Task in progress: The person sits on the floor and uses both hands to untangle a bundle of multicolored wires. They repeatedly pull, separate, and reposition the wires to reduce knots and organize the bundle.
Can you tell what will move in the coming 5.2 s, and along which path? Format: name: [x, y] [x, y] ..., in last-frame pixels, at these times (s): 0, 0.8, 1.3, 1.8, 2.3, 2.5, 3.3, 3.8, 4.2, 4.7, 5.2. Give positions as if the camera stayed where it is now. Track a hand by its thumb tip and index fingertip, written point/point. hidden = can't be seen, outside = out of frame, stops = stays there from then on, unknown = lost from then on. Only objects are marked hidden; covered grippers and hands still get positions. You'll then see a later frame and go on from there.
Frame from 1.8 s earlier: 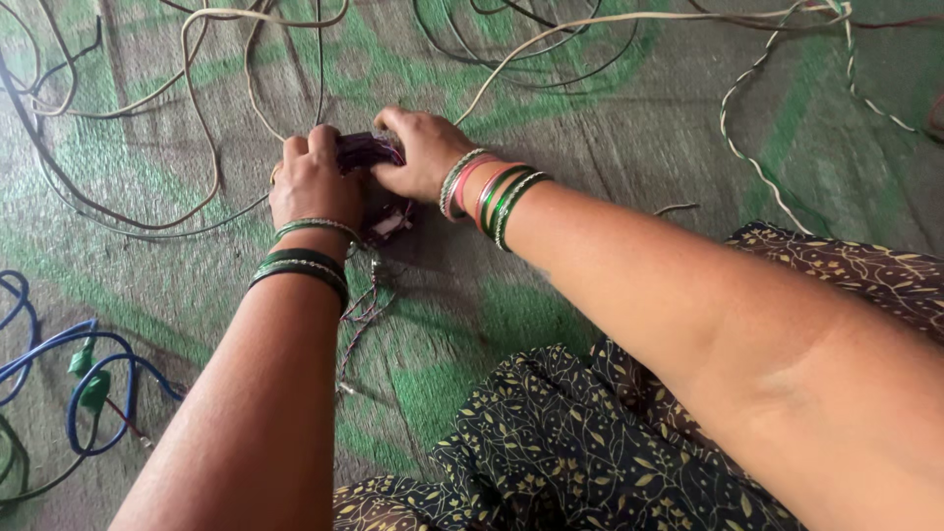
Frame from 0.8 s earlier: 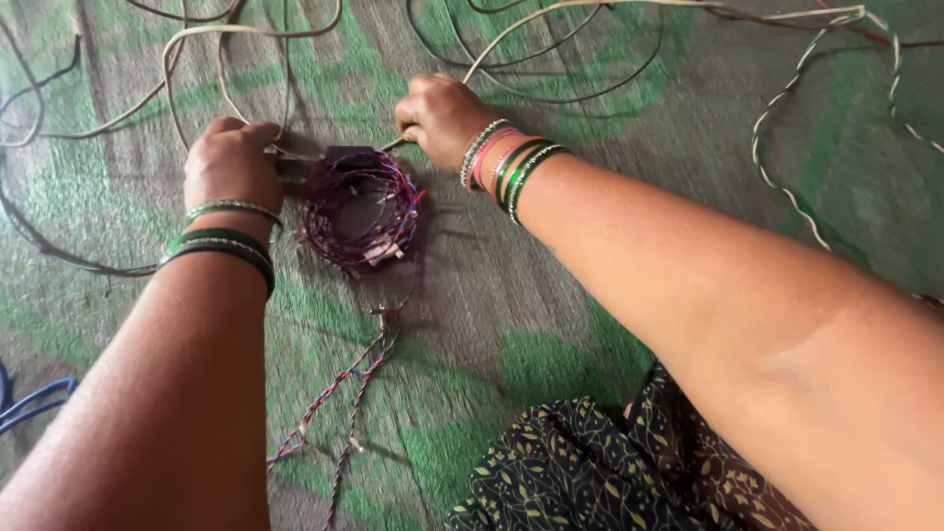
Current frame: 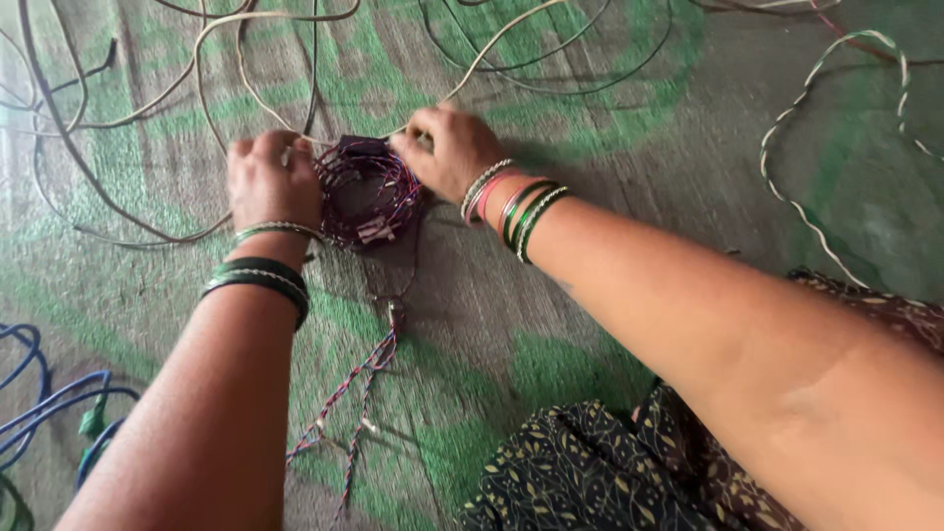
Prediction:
coiled bundle of multicolored wires: [366, 193] [378, 201] [394, 195] [403, 198] [397, 191] [393, 175] [394, 167] [386, 173] [391, 174] [369, 157] [366, 174]
long beige cable: [401, 130] [364, 152] stops
left hand: [303, 144]/[293, 139] [357, 203]/[326, 177] [375, 197]/[343, 189] [406, 224]/[367, 179] [426, 265]/[411, 216] [430, 231]/[413, 202] [427, 254]/[396, 195] [425, 195]/[416, 190] [449, 220]/[389, 180] [399, 192]/[392, 179] [415, 175]/[396, 166]
right hand: [398, 146]/[419, 146] [387, 205]/[417, 159] [423, 165]/[413, 135] [427, 169]/[441, 145] [424, 178]/[435, 152] [423, 154]/[433, 126] [419, 168]/[436, 132] [416, 146]/[425, 117] [414, 169]/[433, 140] [419, 134]/[403, 100] [401, 138]/[417, 113]

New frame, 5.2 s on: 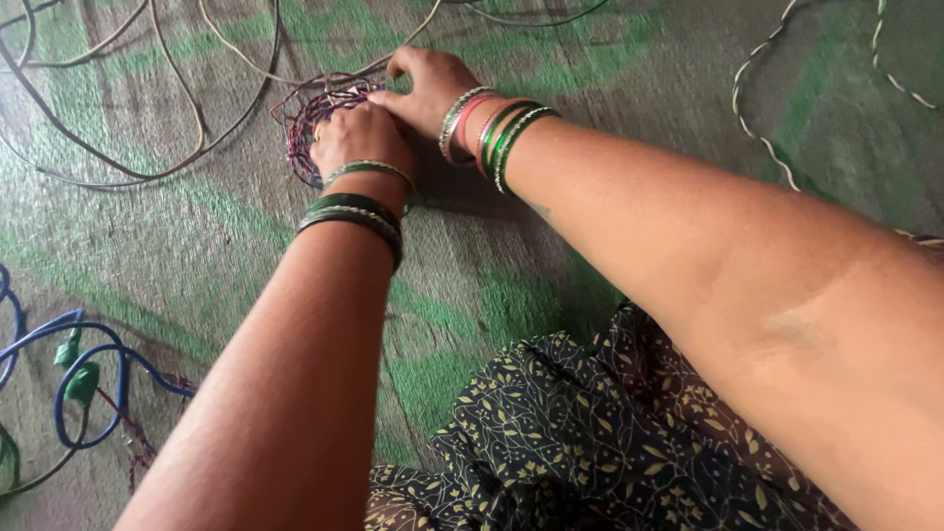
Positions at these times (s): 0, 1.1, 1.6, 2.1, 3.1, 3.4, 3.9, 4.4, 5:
coiled bundle of multicolored wires: [339, 130] [322, 134] [336, 128] [339, 132] [357, 153] [358, 152] [358, 150] [355, 140] [377, 125]
left hand: [393, 135]/[373, 126] [383, 141]/[361, 127] [382, 184]/[348, 146] [412, 156]/[377, 140] [362, 283]/[320, 300] [300, 281]/[270, 288] [192, 222]/[152, 231] [342, 152]/[298, 153] [352, 134]/[299, 121]
right hand: [377, 96]/[395, 69] [350, 102]/[353, 65] [357, 121]/[384, 79] [383, 102]/[374, 77] [381, 120]/[393, 96] [378, 128]/[392, 95] [374, 126]/[394, 93] [378, 130]/[387, 84] [386, 117]/[432, 78]

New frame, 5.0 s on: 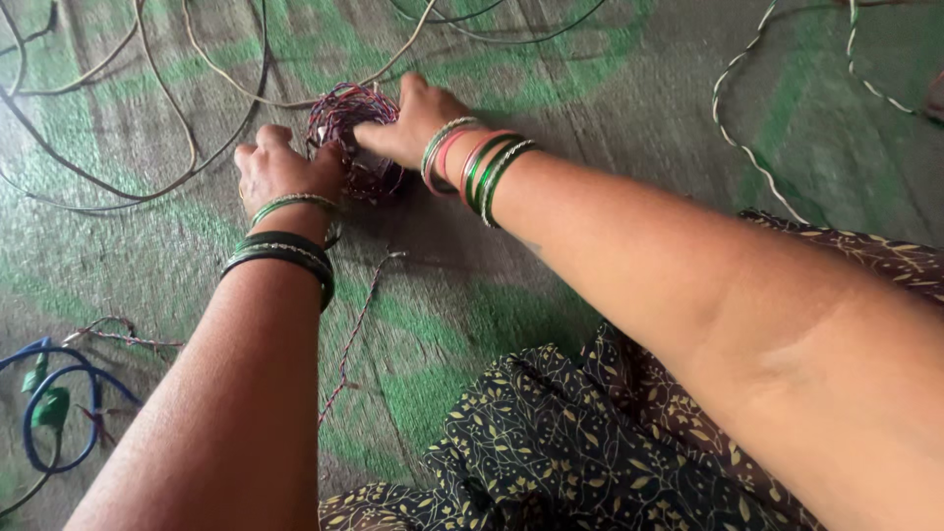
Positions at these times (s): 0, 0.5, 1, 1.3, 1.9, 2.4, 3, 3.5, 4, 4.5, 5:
coiled bundle of multicolored wires: [358, 142] [337, 141] [360, 162] [361, 165] [355, 167] [365, 181] [363, 151] [365, 164] stops
left hand: [334, 151]/[280, 139] [332, 160]/[269, 144] [326, 153]/[251, 168] [342, 143]/[299, 115] [339, 185]/[301, 182] [333, 179]/[277, 180] [338, 179]/[317, 187] [334, 177]/[298, 180] [353, 157]/[317, 124] [409, 264]/[367, 184] [366, 219]/[367, 195]
right hand: [367, 133]/[412, 93] [370, 118]/[348, 90] [368, 135]/[347, 73] [364, 147]/[378, 83] [354, 127]/[312, 117] [367, 135]/[383, 104] [373, 107]/[354, 81] [362, 134]/[360, 83] [390, 119]/[384, 95] [412, 207]/[366, 164] [420, 209]/[392, 183]

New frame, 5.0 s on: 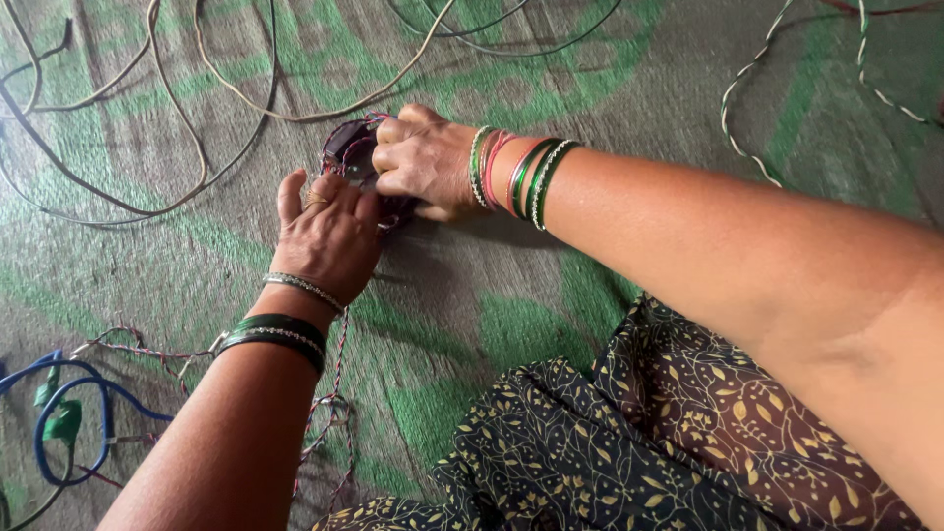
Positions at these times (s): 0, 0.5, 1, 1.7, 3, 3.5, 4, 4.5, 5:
coiled bundle of multicolored wires: [369, 171] [380, 159] [384, 163] [375, 132] [358, 148] [351, 151] [377, 136] [373, 147] [371, 134]
left hand: [368, 226]/[370, 202] [407, 238]/[382, 198] [416, 282]/[384, 189] [395, 193]/[392, 175] [400, 239]/[365, 182] [370, 198]/[366, 191] [395, 213]/[385, 154] [376, 225]/[352, 169] [344, 268]/[335, 251]
right hand: [423, 215]/[394, 190] [447, 176]/[408, 176] [433, 226]/[391, 179] [436, 143]/[430, 149] [421, 159]/[422, 161] [416, 190]/[387, 176] [423, 132]/[421, 144] [425, 180]/[417, 167] [432, 164]/[417, 150]

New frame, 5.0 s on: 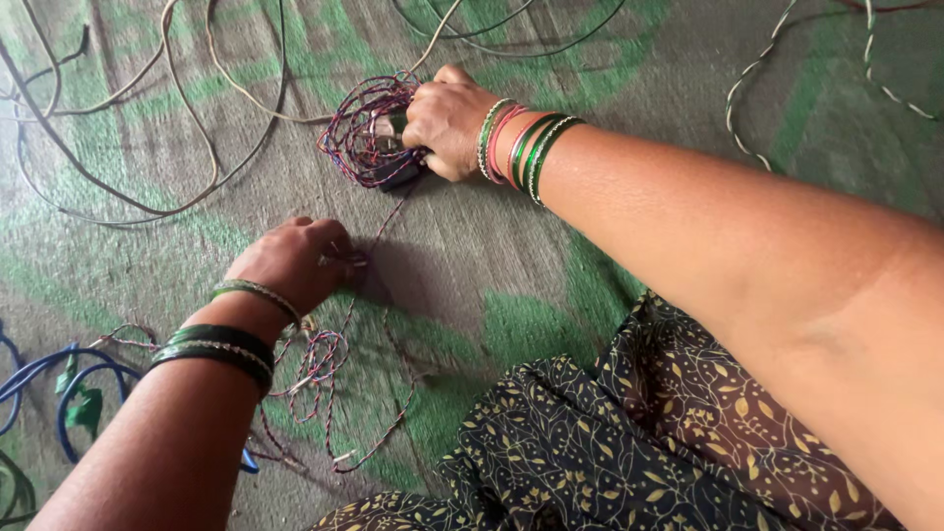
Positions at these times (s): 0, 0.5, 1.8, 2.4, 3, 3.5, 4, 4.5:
left hand: [350, 266]/[341, 248] [327, 250]/[325, 248] [193, 362]/[210, 365] [150, 255]/[141, 258] [355, 236]/[333, 218] [364, 209]/[371, 136] [366, 198]/[377, 163] [368, 204]/[373, 162]
right hand: [436, 162]/[422, 149] [435, 162]/[419, 151] [431, 161]/[414, 150] [433, 161]/[413, 149] [437, 168]/[421, 150] [425, 153]/[406, 157] [444, 174]/[402, 159] [399, 206]/[376, 148]

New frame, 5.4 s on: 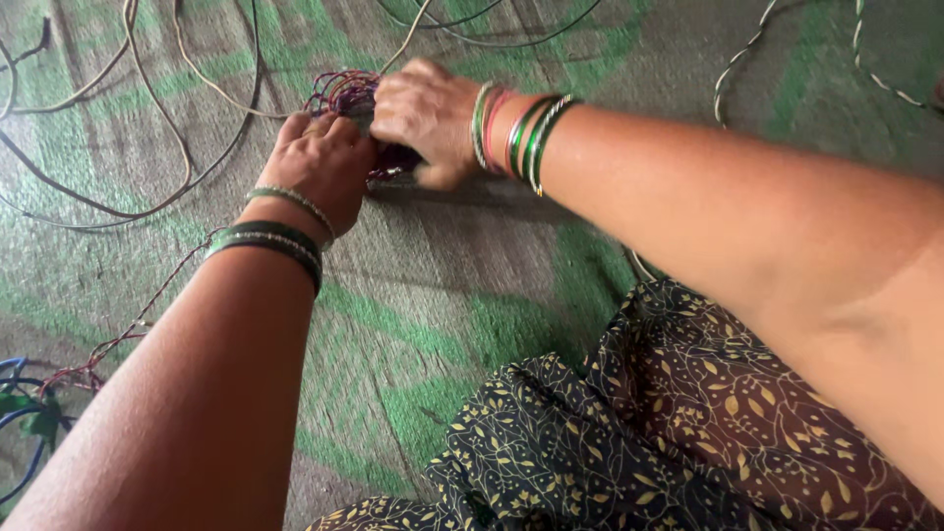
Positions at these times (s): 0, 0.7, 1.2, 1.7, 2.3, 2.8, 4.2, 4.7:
coiled bundle of multicolored wires: [358, 125] [360, 130] [361, 138] [367, 151] [370, 145] [364, 150] stops
left hand: [352, 169]/[360, 157] [375, 208]/[369, 158] [375, 219]/[359, 153] [365, 217]/[354, 163] [374, 215]/[365, 178] [369, 211]/[355, 178] [353, 191]/[358, 176] [347, 213]/[350, 192]
right hand: [422, 171]/[387, 129] [417, 139]/[404, 146] [431, 163]/[397, 145] [447, 179]/[391, 155] [427, 162]/[406, 158] [386, 197]/[383, 161] [419, 192]/[365, 152] [404, 151]/[384, 161]

